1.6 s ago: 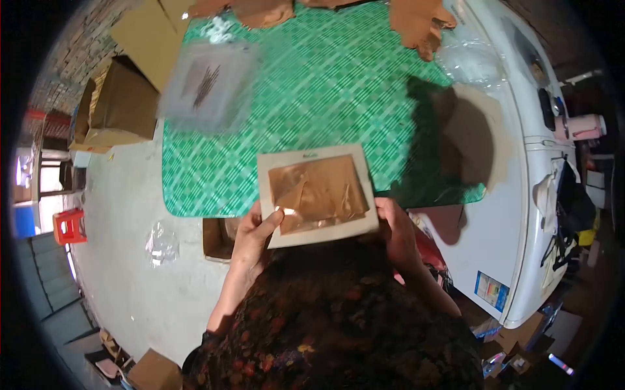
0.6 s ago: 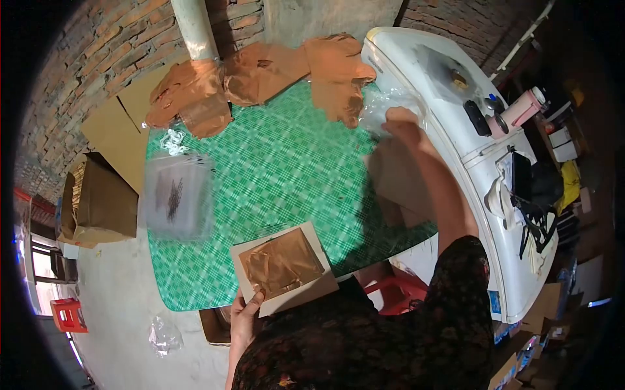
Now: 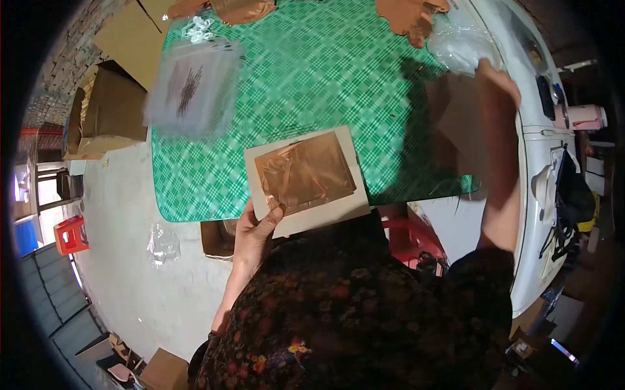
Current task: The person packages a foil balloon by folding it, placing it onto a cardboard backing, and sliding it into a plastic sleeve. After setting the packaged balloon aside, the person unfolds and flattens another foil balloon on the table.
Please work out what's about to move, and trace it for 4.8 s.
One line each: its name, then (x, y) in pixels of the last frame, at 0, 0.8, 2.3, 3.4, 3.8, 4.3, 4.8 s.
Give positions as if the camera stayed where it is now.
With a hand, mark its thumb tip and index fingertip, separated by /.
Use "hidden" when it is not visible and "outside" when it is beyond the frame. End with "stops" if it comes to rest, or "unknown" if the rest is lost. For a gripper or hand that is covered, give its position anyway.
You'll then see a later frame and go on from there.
folded copper foil balloon: (305, 174) (302, 179) (303, 208) (302, 193) (301, 193) (295, 188) (294, 179)
cardboard backing card: (307, 180) (304, 187) (304, 216) (303, 198) (301, 197) (296, 191) (295, 182)
clear plastic sleeve: (301, 156) (298, 162) (303, 198) (301, 182) (300, 188) (295, 188) (295, 182)
left hand: (278, 207)/(273, 191) (278, 212)/(273, 192) (264, 245)/(273, 244) (264, 239)/(270, 232) (266, 239)/(270, 228) (268, 240)/(271, 224) (268, 231)/(272, 222)
right hand: (481, 72)/(482, 73) (353, 189)/(368, 196) (354, 231)/(356, 239) (350, 225)/(352, 227) (351, 223)/(355, 231) (348, 224)/(345, 205) (347, 218)/(343, 203)

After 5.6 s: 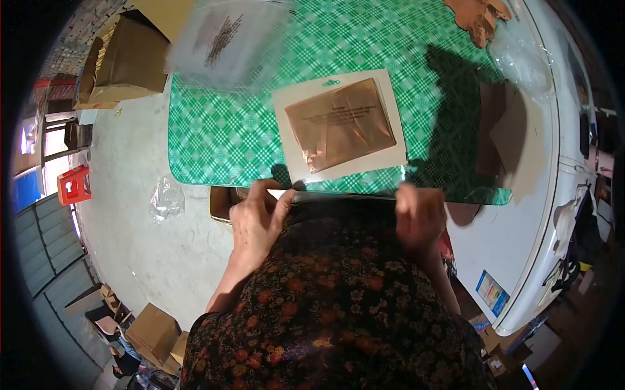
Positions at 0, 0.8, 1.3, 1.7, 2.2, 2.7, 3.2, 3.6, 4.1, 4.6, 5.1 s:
folded copper foil balloon: (340, 125) (346, 118) (340, 113) (339, 114) (354, 112) (354, 108) (360, 110) (364, 111) (363, 111) (358, 112) (362, 101)
cardboard backing card: (340, 128) (343, 122) (340, 119) (340, 119) (356, 120) (355, 117) (360, 117) (364, 118) (362, 117) (359, 118) (362, 107)
clear plastic sleeve: (341, 135) (345, 127) (341, 123) (340, 123) (355, 124) (355, 122) (360, 121) (363, 123) (362, 122) (359, 124) (362, 112)
left hand: (290, 193)/(276, 186) (331, 174)/(346, 146) (322, 163)/(340, 139) (335, 173)/(349, 143) (352, 173)/(369, 142) (356, 169)/(378, 139) (361, 172)/(385, 141) (379, 132)/(399, 103) (382, 140)/(401, 110) (382, 141)/(399, 111) (381, 125)/(401, 96)
right hand: (395, 195)/(402, 178) (353, 197)/(347, 184) (354, 197)/(348, 184) (354, 197)/(347, 185) (368, 196)/(362, 186) (368, 196)/(363, 185) (367, 199)/(365, 185) (367, 198)/(365, 184) (371, 198)/(370, 186) (363, 194)/(392, 144) (408, 188)/(415, 168)

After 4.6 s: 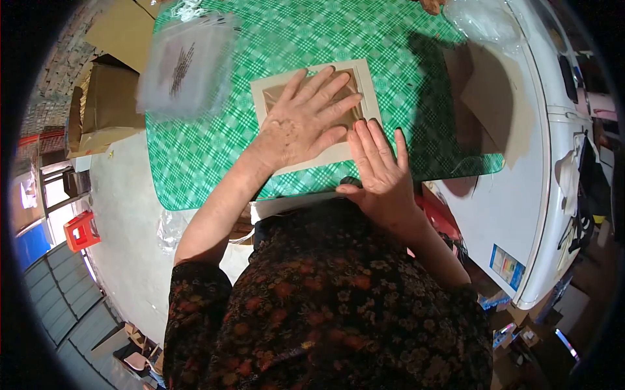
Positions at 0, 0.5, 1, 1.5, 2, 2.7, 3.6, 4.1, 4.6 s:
folded copper foil balloon: (314, 109) (316, 97) (317, 97) (316, 99) (315, 99) (318, 109) (304, 140) stops
cardboard backing card: (316, 115) (318, 103) (319, 103) (318, 105) (317, 104) (319, 117) (307, 145) stops
clear plastic sleeve: (317, 120) (319, 108) (319, 108) (319, 110) (318, 110) (319, 121) (307, 148) (304, 148) (304, 143)
left hand: (344, 132)/(357, 97) (341, 116)/(355, 82) (340, 116)/(355, 82) (340, 117)/(354, 84) (338, 115)/(354, 83) (324, 137)/(331, 95) (275, 203)/(276, 193) (271, 201)/(267, 193) (265, 186)/(257, 186)
right hand: (335, 189)/(357, 133) (384, 174)/(385, 152) (398, 178)/(393, 168) (390, 160)/(392, 157) (363, 212)/(366, 213) (402, 200)/(409, 165) (372, 203)/(365, 186) (366, 197)/(365, 187) (366, 180)/(370, 183)

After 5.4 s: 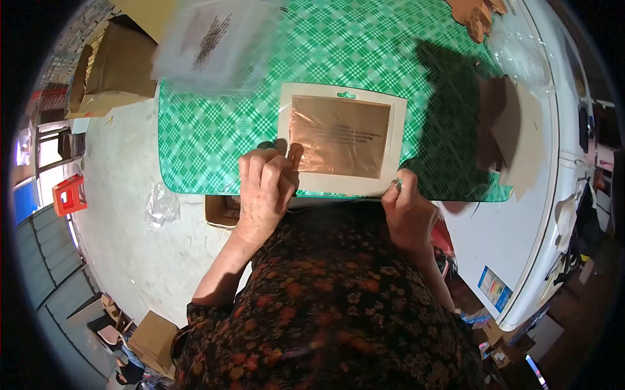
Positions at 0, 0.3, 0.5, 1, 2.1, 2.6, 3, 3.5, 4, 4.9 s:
folded copper foil balloon: (339, 136) (338, 138) (332, 139) (329, 139) (305, 147) (295, 162) (265, 119) (254, 162) (181, 220) hidden
cardboard backing card: (340, 141) (339, 142) (334, 145) (330, 144) (307, 152) (294, 166) (266, 114) (251, 151) (180, 220) hidden
clear plastic sleeve: (340, 141) (339, 142) (334, 145) (330, 144) (307, 152) (294, 166) (269, 121) (251, 151) (180, 220) hidden
left hand: (283, 176)/(287, 158) (275, 180)/(285, 161) (274, 184)/(281, 166) (277, 192)/(284, 173) (260, 200)/(250, 203) (267, 204)/(275, 197) (232, 185)/(213, 154) (208, 166)/(212, 155) (172, 237)/(178, 236) (168, 0)/outside
right hand: (393, 185)/(399, 174) (398, 184)/(398, 177) (396, 186)/(396, 178) (379, 205)/(382, 177) (378, 125)/(379, 95) (359, 135)/(368, 132) (386, 113)/(400, 111) (348, 72)/(349, 76) outside outside

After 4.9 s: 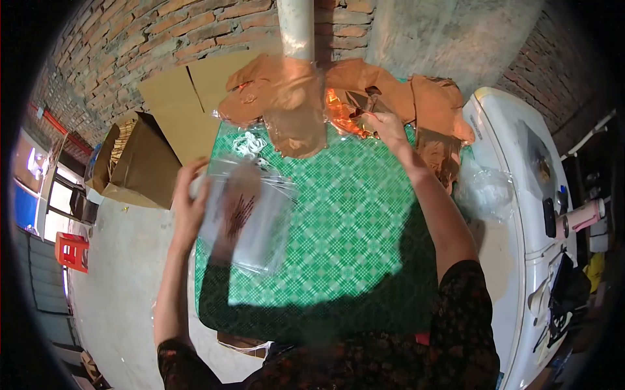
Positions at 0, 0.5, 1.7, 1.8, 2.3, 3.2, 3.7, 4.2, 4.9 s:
copper letter A foil balloon: hidden hidden (378, 241) (381, 239) (373, 241) (373, 260) (352, 257) (352, 257) (349, 250)
curved copper foil balloon: (363, 93) (362, 89) (372, 83) (373, 82) (372, 103) (367, 110) stops
left hand: (207, 181)/(204, 160) (356, 130)/(355, 104) (377, 105)/(371, 91) (375, 98)/(370, 88) (366, 122)/(364, 110) (331, 242)/(331, 229) (309, 262)/(299, 231) (328, 266)/(314, 234) (292, 246)/(300, 235)
right hand: (362, 118)/(366, 120) (374, 97)/(376, 103) (359, 313)/(350, 307) (357, 312)/(347, 305) (351, 326)/(345, 311) (390, 290)/(410, 269) (374, 293)/(398, 268) (391, 294)/(415, 273) (278, 224)/(272, 224)

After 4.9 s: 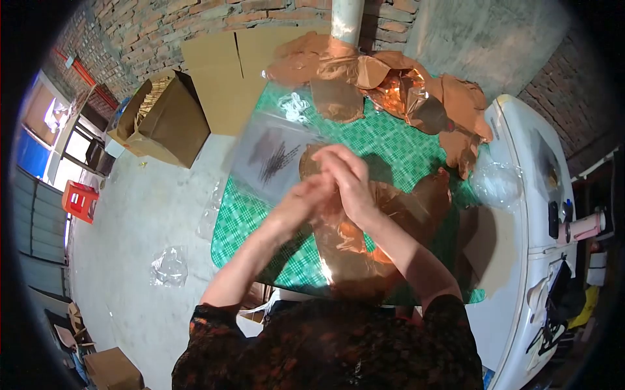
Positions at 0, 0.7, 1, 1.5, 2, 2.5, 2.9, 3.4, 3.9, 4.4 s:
curved copper foil balloon: (402, 90) (397, 81) (399, 77) (401, 80) (396, 81) (395, 77) stops
long copper foil balloon: (337, 88) (337, 88) (337, 88) (337, 88) (337, 88) (337, 88) (335, 82) (337, 77) (339, 65) (338, 55)
left hand: (330, 184)/(335, 180) (167, 174)/(162, 170) (175, 167)/(176, 161) (187, 159)/(178, 170) (185, 187)/(182, 188) (176, 177)/(182, 178) (187, 152)/(185, 153) (241, 93)/(244, 78) (333, 69)/(335, 64) (327, 57)/(326, 60)
right hand: (326, 156)/(319, 156) (388, 88)/(386, 87) (415, 61)/(415, 60) (403, 74)/(410, 71) (389, 69)/(382, 66) (382, 73)/(388, 69) (342, 100)/(343, 96) (350, 75)/(348, 71) (356, 61)/(355, 62) (344, 107)/(347, 104)

